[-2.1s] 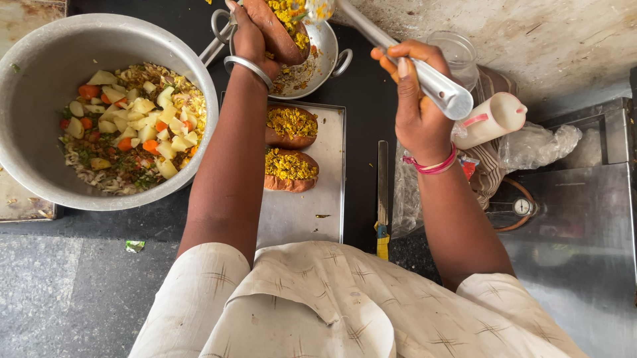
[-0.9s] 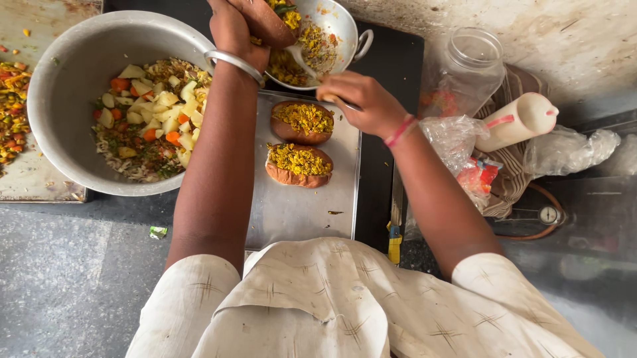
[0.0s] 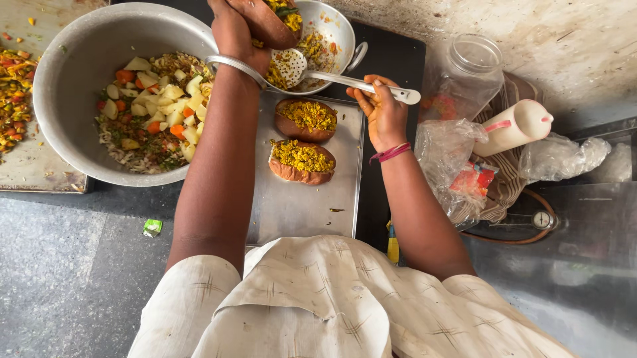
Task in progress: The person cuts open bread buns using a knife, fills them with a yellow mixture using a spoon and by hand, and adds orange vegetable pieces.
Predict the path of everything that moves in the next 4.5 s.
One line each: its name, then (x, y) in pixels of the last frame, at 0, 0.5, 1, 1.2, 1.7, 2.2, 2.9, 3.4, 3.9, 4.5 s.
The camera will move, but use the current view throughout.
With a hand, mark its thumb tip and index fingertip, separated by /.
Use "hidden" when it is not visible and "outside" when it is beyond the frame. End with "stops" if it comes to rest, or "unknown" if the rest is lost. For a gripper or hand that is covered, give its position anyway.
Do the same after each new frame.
bread bun with yellow filling: (271, 20) (268, 20) (285, 21) (292, 23) (304, 23) (303, 26) (290, 35) (299, 150) (293, 236) (304, 246)
slotted metal spoon: (343, 80) (346, 83) (414, 36) (441, 8) (412, 26) (415, 46) (371, 76) (383, 258) stops
left hand: outside outside outside/(257, 3) (237, 3)/(267, 5) outside/(282, 2) (254, 2)/(283, 6) (234, 16)/(271, 18) (244, 144)/(283, 125) (244, 237)/(282, 210) (253, 243)/(298, 235)
right hand: (378, 82)/(368, 79) (384, 88)/(376, 88) (473, 55)/(461, 48) (499, 25)/(485, 12) (437, 37)/(425, 23) (422, 59)/(415, 47) (377, 79)/(378, 69) (356, 199)/(354, 172) (304, 276)/(312, 225) (322, 272)/(323, 235)

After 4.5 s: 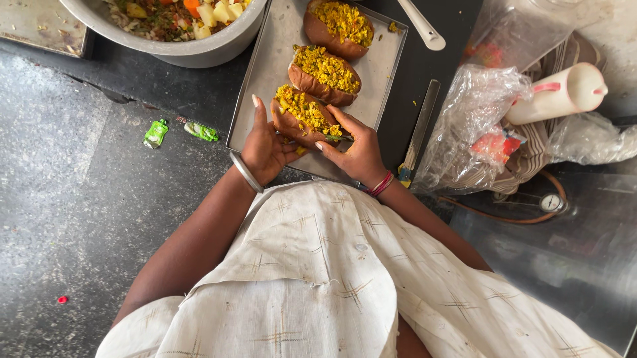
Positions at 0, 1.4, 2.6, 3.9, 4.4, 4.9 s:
bread bun with yellow filling: (306, 117) (313, 115) (303, 105) (354, 117) (330, 98) (330, 98)
left hand: (251, 100)/(301, 114) (309, 122)/(314, 103) (298, 121)/(301, 95) (303, 146)/(303, 142) (279, 108)/(279, 102) (282, 98)/(293, 75)
right hand: (320, 145)/(329, 105) (338, 135)/(341, 107) (335, 115)/(324, 97) (357, 141)/(350, 128) (371, 131)/(369, 121) (365, 128)/(363, 118)

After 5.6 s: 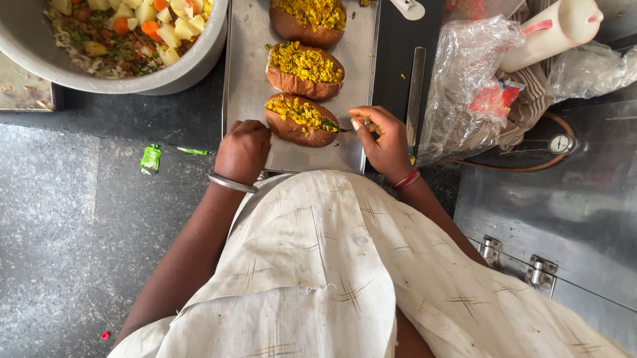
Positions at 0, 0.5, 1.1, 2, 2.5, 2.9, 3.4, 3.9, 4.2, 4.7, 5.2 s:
bread bun with yellow filling: (302, 119) (302, 119) (308, 116) (304, 102) stops
rectangular metal tray: (299, 82) (299, 82) (299, 82) (299, 82) (299, 82) (299, 82) (299, 82) (299, 82) (299, 82) (348, 55) (327, 66)
left hand: (265, 139)/(269, 134) (287, 136)/(288, 123) (299, 130)/(309, 116) (288, 111)/(286, 88) (284, 109)/(281, 87) (284, 111)/(284, 92) (279, 116)/(277, 97) (247, 126)/(246, 104) (237, 124)/(227, 91) (290, 108)/(286, 79) (310, 123)/(306, 89)
right hand: (355, 121)/(351, 112) (357, 125)/(353, 115) (341, 134)/(334, 122) outside (356, 33)/(350, 28) (355, 89)/(350, 84) (335, 115)/(330, 109) (335, 105)/(335, 90) (369, 113)/(381, 85) (408, 129)/(413, 112) (416, 161)/(438, 141)

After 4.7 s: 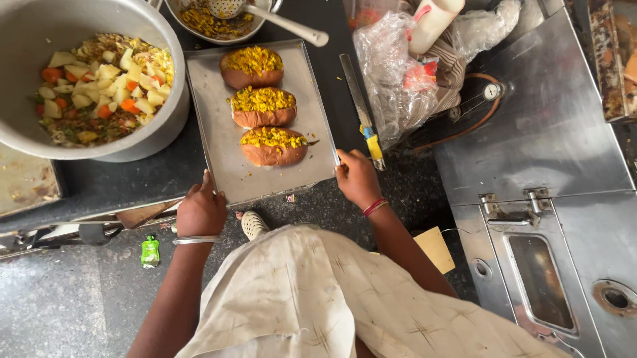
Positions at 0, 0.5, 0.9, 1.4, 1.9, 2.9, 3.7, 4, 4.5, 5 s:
rectangular metal tray: (262, 119) (259, 123) (289, 148) stops
orange carrot piece: hidden hidden hidden hidden hidden (541, 268) (398, 205) (378, 198) (327, 191) (306, 192)
left hand: (219, 194)/(206, 170) (236, 207)/(218, 181) (336, 245)/(332, 220) (460, 252)/(466, 223) (540, 248)/(540, 218) (530, 272)/(552, 249) (398, 217)/(392, 198) (378, 209)/(370, 193) (325, 200)/(319, 184) (303, 202)/(299, 185)
right hand: (339, 166)/(336, 150) (353, 197)/(365, 172) (396, 216)/(395, 204) (556, 253)/(559, 242) outside (551, 278)/(538, 263) (409, 203)/(402, 195) (388, 195)/(379, 185) (338, 198)/(328, 182) (318, 202)/(309, 184)

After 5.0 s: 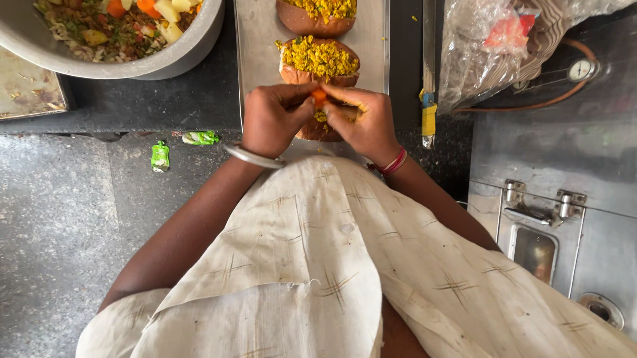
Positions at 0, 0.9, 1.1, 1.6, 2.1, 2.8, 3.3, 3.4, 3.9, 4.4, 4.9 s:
orange carrot piece: (320, 95) (312, 97) (312, 98) (314, 95) (319, 95) (315, 94) (313, 96) (313, 94) (319, 93) (321, 95) (297, 90)
left hand: (314, 105)/(313, 86) (305, 101)/(307, 86) (305, 100)/(308, 87) (307, 102)/(309, 87) (310, 105)/(315, 86) (308, 99)/(311, 84) (307, 103)/(308, 87) (308, 103)/(309, 85) (310, 103)/(311, 85) (310, 103)/(313, 86) (289, 94)/(297, 82)
right hand: (329, 110)/(325, 86) (321, 109)/(316, 86) (323, 105)/(317, 85) (324, 98)/(318, 86) (330, 95)/(323, 85) (321, 100)/(317, 82) (322, 98)/(317, 85) (321, 98)/(317, 86) (323, 106)/(320, 88) (322, 106)/(321, 87) (354, 96)/(345, 88)

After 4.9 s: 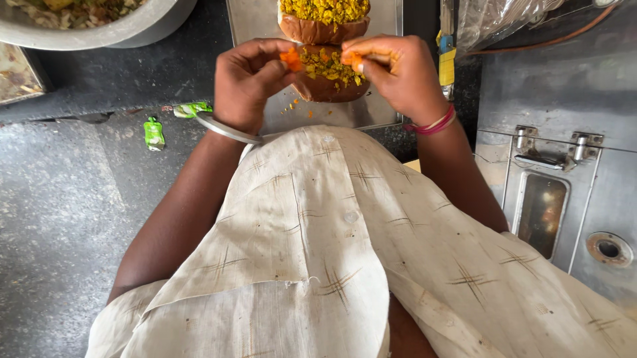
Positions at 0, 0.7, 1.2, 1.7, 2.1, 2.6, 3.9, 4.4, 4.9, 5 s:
orange carrot piece: (292, 59) (273, 55) (276, 52) (296, 59) outside outside outside outside (306, 2) (306, 3)
left hand: (283, 64)/(291, 49) (266, 60)/(271, 44) (265, 56)/(273, 38) (287, 65)/(289, 49) (305, 11)/outside outside outside (293, 8)/outside (297, 11)/outside (297, 8)/outside
right hand: (358, 62)/(348, 52) (379, 53)/(367, 54) (369, 61)/(357, 46) (316, 67)/(310, 42) (323, 9)/outside outside outside (303, 8)/outside (312, 3)/outside (316, 0)/outside

